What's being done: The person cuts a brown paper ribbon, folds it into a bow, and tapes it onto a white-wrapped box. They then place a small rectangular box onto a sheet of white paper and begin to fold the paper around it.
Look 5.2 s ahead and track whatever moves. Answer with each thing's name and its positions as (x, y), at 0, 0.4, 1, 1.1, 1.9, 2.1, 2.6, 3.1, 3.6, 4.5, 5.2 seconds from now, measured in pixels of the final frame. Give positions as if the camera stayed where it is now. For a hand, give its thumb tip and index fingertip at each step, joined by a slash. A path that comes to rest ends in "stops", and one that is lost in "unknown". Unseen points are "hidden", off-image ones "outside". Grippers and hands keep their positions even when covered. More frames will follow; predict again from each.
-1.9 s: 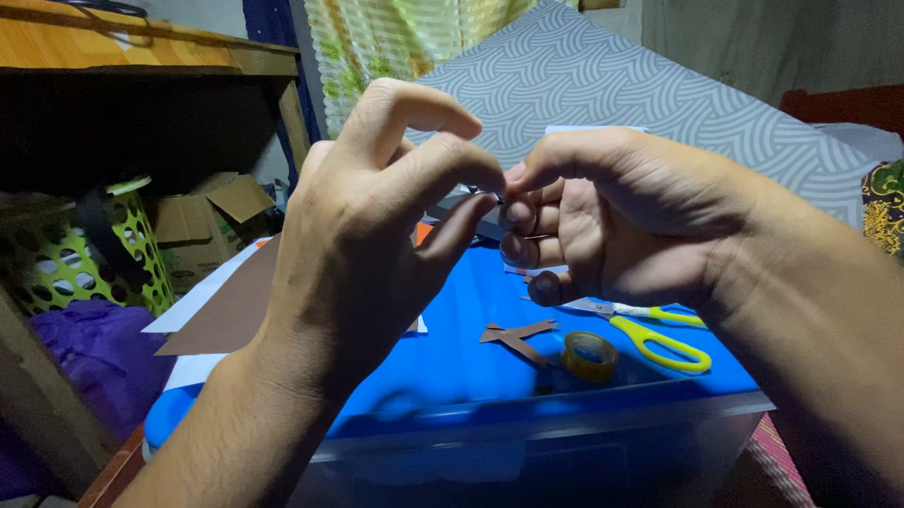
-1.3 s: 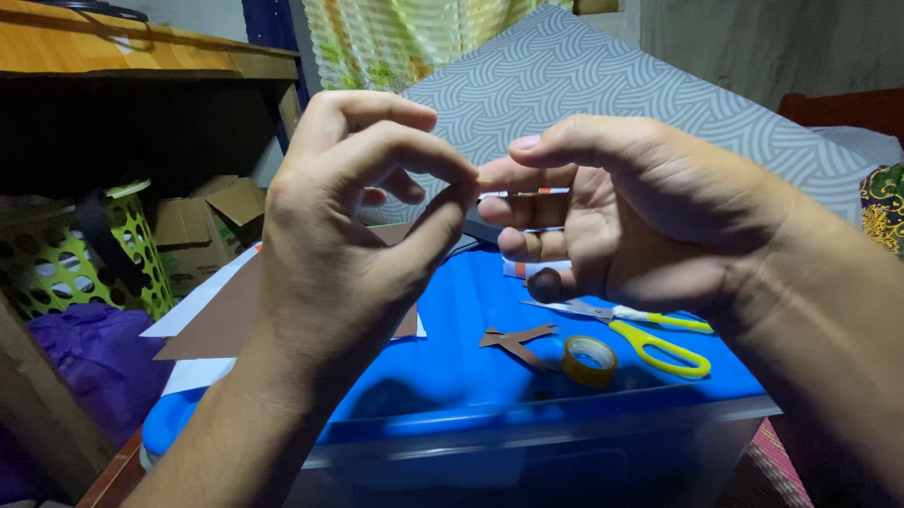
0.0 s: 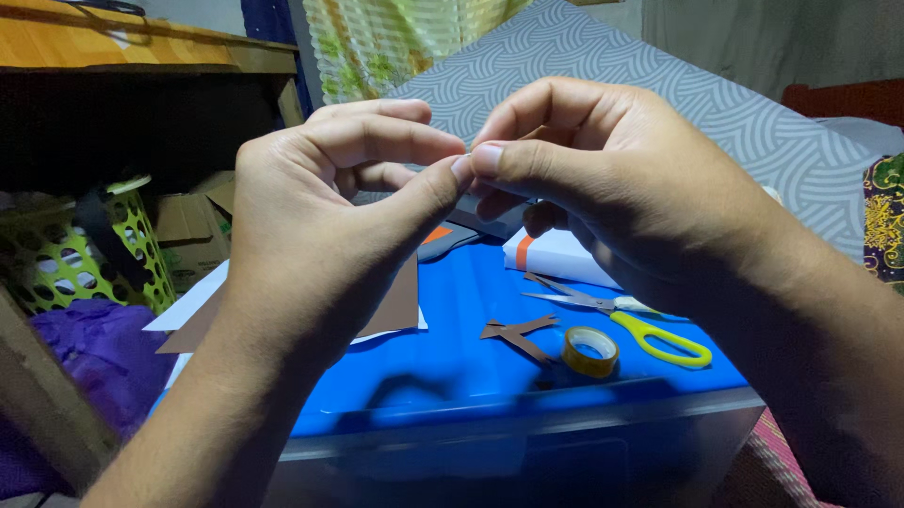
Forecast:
white gift box with orange band: (559, 257) (559, 257) (559, 257) (559, 257) (564, 253) (555, 226) (468, 215) (431, 268) (435, 313) (343, 337) (343, 337)
brown paper bow: (516, 334) (516, 334) (516, 334) (516, 334) (516, 334) (516, 334) (516, 334) (494, 336) (520, 230) (481, 147) (526, 142)
small piece of clear tape: (469, 152) (477, 153) (500, 216) (500, 223) (456, 234) (456, 239) (450, 185) (399, 227) (443, 237) (486, 154) (526, 126)
left hand: (468, 170)/(453, 147) (458, 155)/(465, 152) (491, 216)/(490, 228) (490, 223)/(487, 234) (444, 237)/(448, 247) (446, 238)/(449, 248) (441, 181)/(447, 184) (395, 228)/(402, 235) (435, 233)/(433, 240) (474, 149)/(474, 157) (518, 125)/(515, 123)
right hand: (493, 159)/(484, 161) (509, 151)/(494, 161) (518, 213)/(514, 217) (526, 217)/(517, 224) (577, 285)/(578, 223) (561, 264)/(582, 200) (474, 240)/(505, 192) (506, 347)/(510, 316) (546, 223)/(535, 229) (495, 160)/(512, 159) (542, 133)/(529, 89)

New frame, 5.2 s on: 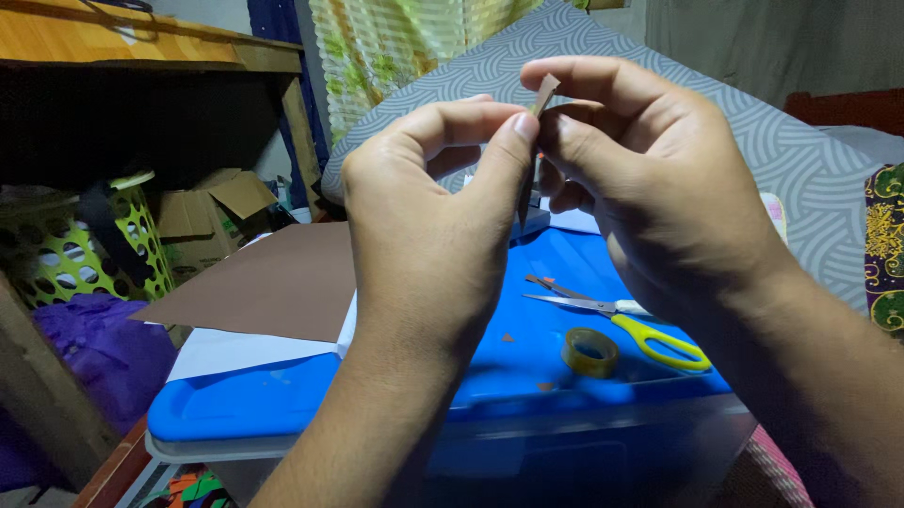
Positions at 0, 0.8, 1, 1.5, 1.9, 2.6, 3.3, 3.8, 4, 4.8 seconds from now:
white gift box with orange band: (347, 327) (347, 327) (347, 327) (347, 327) (347, 327) (453, 266) (581, 232) (589, 226) (596, 224) (545, 204)
brown paper bow: (538, 130) (549, 139) (549, 139) (554, 165) (527, 196) (562, 193) (546, 155) (565, 146) (574, 142) (509, 152)
left hand: (526, 118)/(523, 118) (519, 133)/(531, 130) (522, 132)/(535, 128) (527, 140)/(542, 149) (454, 195)/(440, 219) (454, 235)/(451, 253) (528, 191)/(527, 179) (545, 201)/(528, 169) (555, 203)/(533, 168) (499, 209)/(506, 179)
right hand: (550, 128)/(537, 85) (578, 133)/(562, 117) (573, 133)/(559, 116) (561, 145)/(536, 126) (538, 188)/(533, 185) (582, 174)/(564, 185) (549, 140)/(535, 144) (565, 126)/(560, 126) (572, 118)/(577, 117) (590, 183)/(552, 194)

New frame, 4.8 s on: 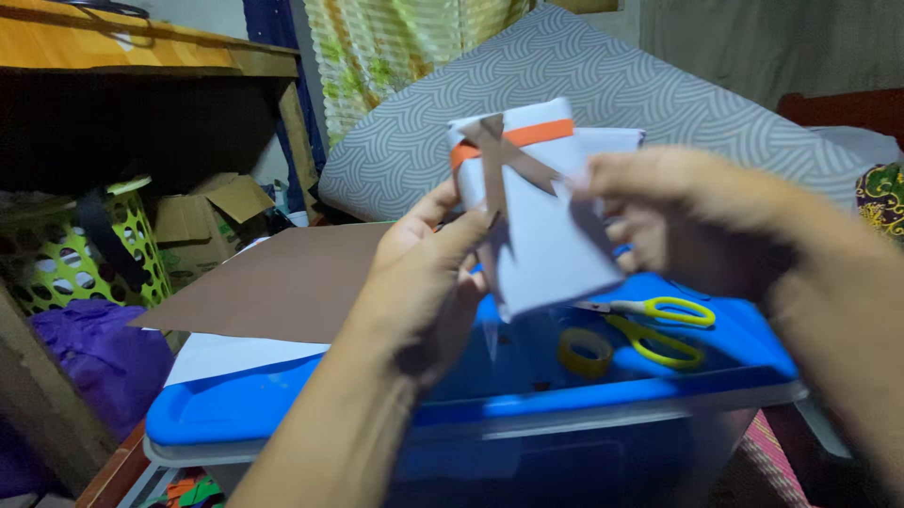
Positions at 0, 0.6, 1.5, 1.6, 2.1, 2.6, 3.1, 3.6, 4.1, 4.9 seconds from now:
white gift box with orange band: (534, 209) (515, 240) (524, 212) (532, 208) (495, 194) (540, 170) (517, 225) (486, 209) (496, 245) (452, 167)
brown paper bow: (500, 158) (490, 218) (503, 177) (513, 173) (467, 169) (509, 116) (469, 173) (426, 231) (441, 284) (509, 189)
left hand: (492, 213)/(499, 183) (485, 197)/(480, 206) (509, 233)/(475, 197) (519, 263)/(495, 224) (501, 255)/(488, 238) (510, 246)/(503, 198) (478, 288)/(489, 267) (404, 231)/(437, 231) (369, 207)/(412, 226) (408, 240)/(450, 228)
right hand: (580, 187)/(545, 198) (540, 251)/(524, 221) (552, 253)/(535, 219) (557, 249)/(540, 212) (542, 271)/(524, 241) (579, 291)/(547, 226) (599, 327)/(555, 275) (585, 179)/(536, 175) (570, 171)/(536, 183) (539, 240)/(506, 180)

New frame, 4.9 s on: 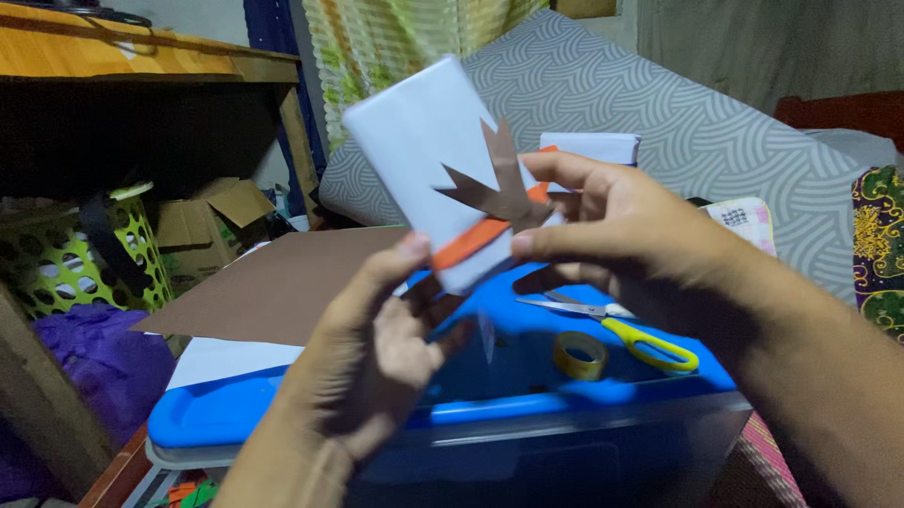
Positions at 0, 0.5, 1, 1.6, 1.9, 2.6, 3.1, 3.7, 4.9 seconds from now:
white gift box with orange band: (445, 175) (494, 251) (474, 223) (412, 213) (433, 216) (419, 217) (467, 219) (455, 241) (536, 204)
brown paper bow: (503, 195) (486, 186) (447, 171) hidden hidden (433, 189) (438, 169) (425, 213) (510, 181)
left hand: (404, 245)/(446, 233) (443, 297)/(468, 286) (448, 285)/(445, 267) (455, 259)/(422, 238) (435, 270)/(447, 252) (438, 240)/(457, 240) (439, 269)/(448, 250) (416, 167)/(422, 206) (477, 225)/(440, 186)
right hand: (532, 244)/(500, 185) (533, 145)/(517, 136) (524, 209)/(499, 218) (499, 214)/(492, 191) (506, 240)/(490, 238) (507, 239)/(498, 227) (522, 246)/(504, 241) (514, 269)/(494, 256) (580, 238)/(569, 205)

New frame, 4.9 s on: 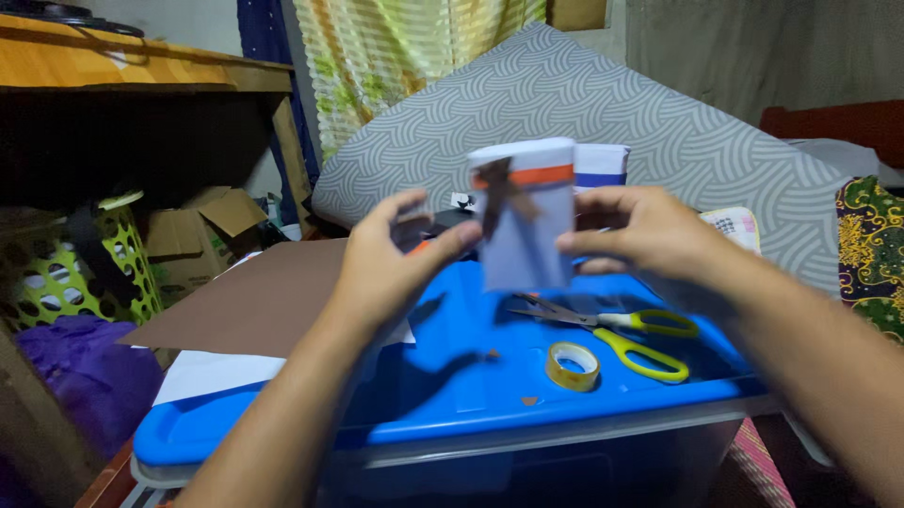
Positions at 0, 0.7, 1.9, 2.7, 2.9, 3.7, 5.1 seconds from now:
white gift box with orange band: (525, 214) (603, 207) (603, 207) (603, 208) (605, 207) (572, 191) (524, 194)
brown paper bow: (500, 192) (587, 188) (585, 188) (588, 182) (590, 180) (564, 158) (512, 162)
white gift box with blue band: (600, 168) (600, 168) (600, 168) (600, 168) (600, 168) hidden (589, 190)
left hand: (468, 236)/(431, 197) (433, 269)/(429, 276) (430, 278)/(429, 287) (431, 276)/(429, 288) (430, 277)/(428, 288) (529, 228)/(510, 215) (517, 221)/(508, 200)
right hand: (570, 247)/(558, 215) (630, 230)/(633, 216) (623, 237)/(633, 223) (621, 235)/(634, 219) (623, 236)/(634, 219) (601, 219)/(589, 207) (603, 235)/(623, 199)

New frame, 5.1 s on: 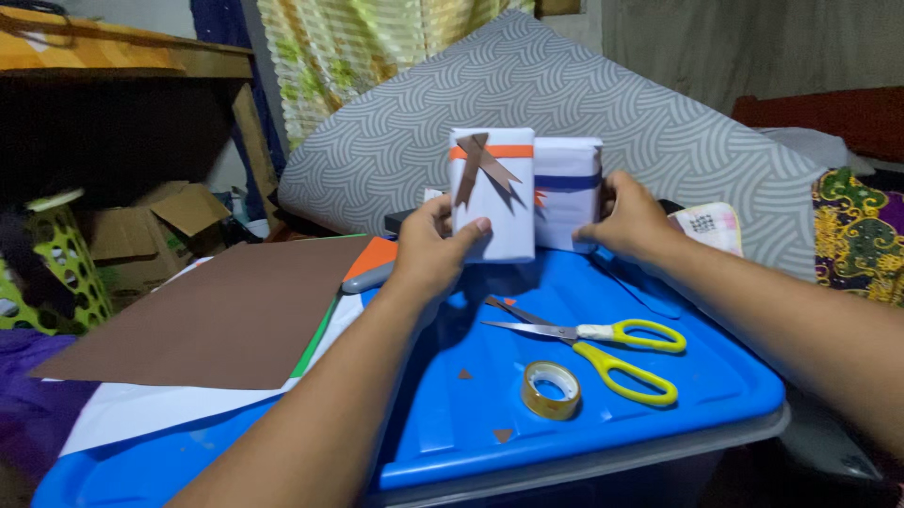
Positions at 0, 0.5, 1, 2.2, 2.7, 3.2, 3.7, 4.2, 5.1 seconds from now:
white gift box with orange band: (493, 196) (507, 208) (505, 210) (510, 213) (514, 213) (512, 209) (555, 207) (576, 208) (583, 206)
brown paper bow: (479, 161) (494, 174) (492, 175) (498, 177) (500, 178) (496, 173) (535, 180) (555, 187) (563, 183)
white gift box with blue band: (564, 193) (573, 191) (570, 193) (575, 191) (578, 191) (525, 185) stops
left hand: (486, 226)/(476, 202) (495, 237)/(487, 211) (495, 237)/(486, 208) (498, 242)/(490, 211) (500, 244)/(490, 212) (500, 240)/(492, 213) (510, 241)/(493, 208) (508, 240)/(493, 214) (507, 247)/(491, 219)
right hand: (579, 236)/(600, 197) (569, 229)/(590, 195) (573, 227)/(591, 199) (576, 227)/(594, 199) (576, 227)/(597, 196) (617, 187)/(640, 160) (586, 227)/(585, 202) (600, 234)/(606, 209) (598, 226)/(606, 218)

